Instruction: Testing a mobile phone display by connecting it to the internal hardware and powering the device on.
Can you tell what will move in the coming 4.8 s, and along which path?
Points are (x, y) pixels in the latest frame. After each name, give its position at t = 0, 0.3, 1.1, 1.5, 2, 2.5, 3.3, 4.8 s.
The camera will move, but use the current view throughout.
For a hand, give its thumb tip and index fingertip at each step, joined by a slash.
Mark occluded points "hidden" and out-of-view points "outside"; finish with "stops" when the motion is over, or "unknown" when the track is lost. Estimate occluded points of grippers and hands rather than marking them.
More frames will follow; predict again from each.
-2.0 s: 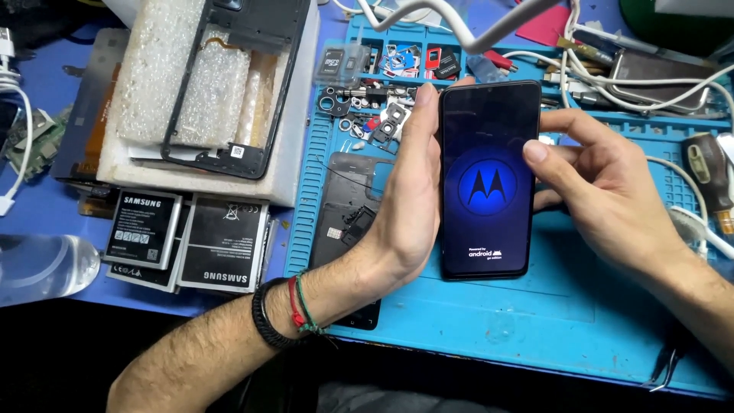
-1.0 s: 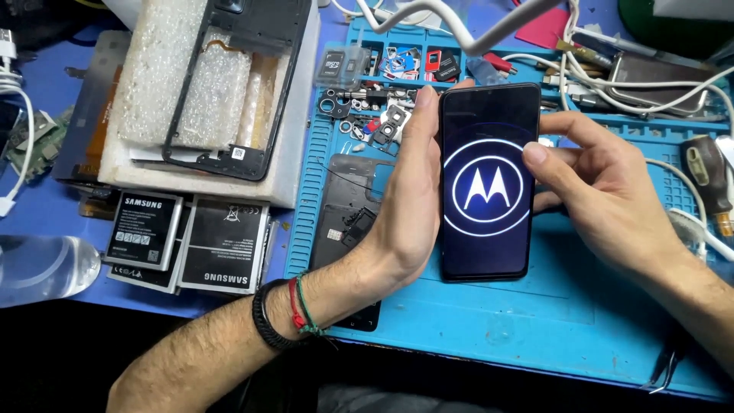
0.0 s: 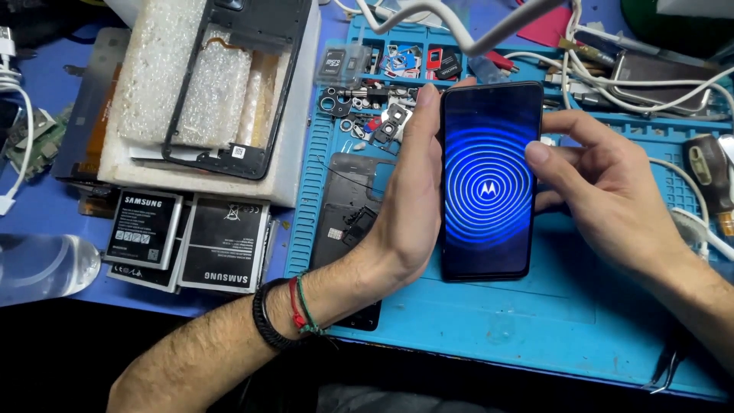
left hand: (428, 87)/(510, 83) (427, 89)/(508, 85) (433, 106)/(479, 71) (431, 91)/(497, 75) (423, 87)/(496, 70) (420, 87)/(494, 75) (421, 85)/(489, 72) (427, 85)/(499, 73)
right hand: (531, 152)/(520, 134) (531, 151)/(521, 135) (494, 199)/(525, 130) (543, 142)/(519, 118) (544, 144)/(515, 114) (543, 147)/(517, 110) (538, 150)/(514, 113) (538, 149)/(509, 115)

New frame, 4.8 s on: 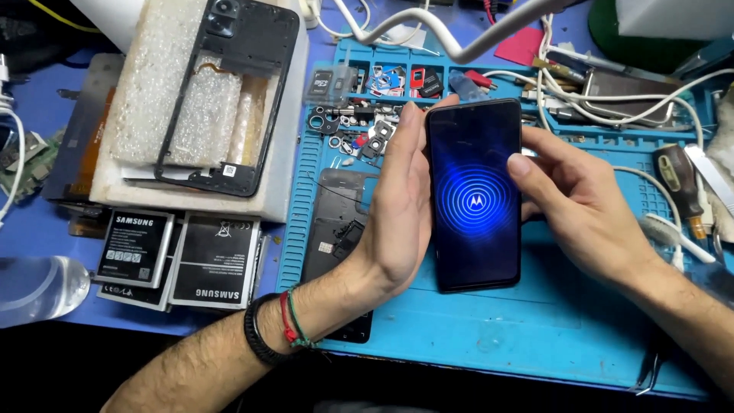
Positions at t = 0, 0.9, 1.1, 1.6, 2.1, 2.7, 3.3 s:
left hand: (406, 108)/(474, 95) (407, 110)/(479, 98) (406, 108)/(479, 98) (420, 113)/(481, 103) (425, 117)/(476, 105) (448, 126)/(470, 99) (461, 135)/(473, 116)

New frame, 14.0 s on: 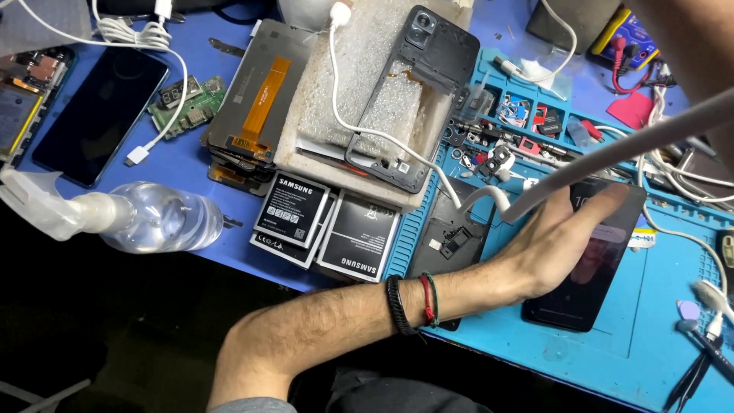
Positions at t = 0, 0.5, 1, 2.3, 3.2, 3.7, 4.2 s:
black Motorola smartphone: (583, 255) (586, 252) (602, 242) (604, 232) stops
left hand: (616, 186)/(589, 163) (640, 202)/(591, 194) (626, 207)/(592, 179) (634, 212)/(603, 175) (645, 216)/(553, 162) (642, 214)/(545, 165) (641, 213)/(546, 163)

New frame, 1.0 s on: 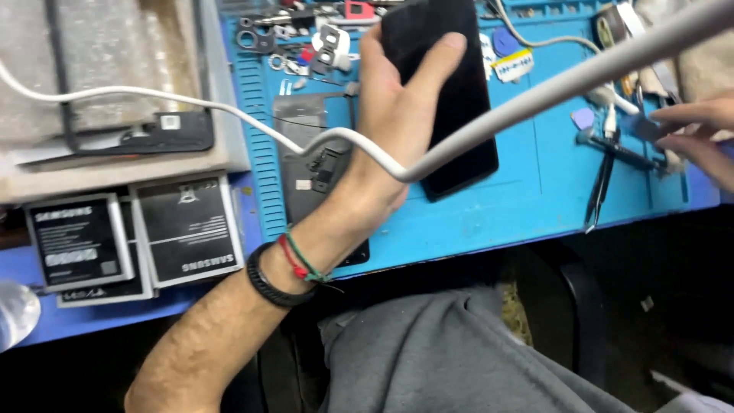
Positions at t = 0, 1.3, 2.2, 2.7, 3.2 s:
black Motorola smartphone: (445, 98) (431, 88) stops
left hand: (444, 43)/(412, 21) (438, 48)/(410, 12) (445, 49)/(363, 20) (444, 47)/(359, 28) (442, 47)/(359, 25)
right hand: (663, 137)/(651, 109) (652, 27)/(661, 24) (636, 8)/(644, 10) unknown

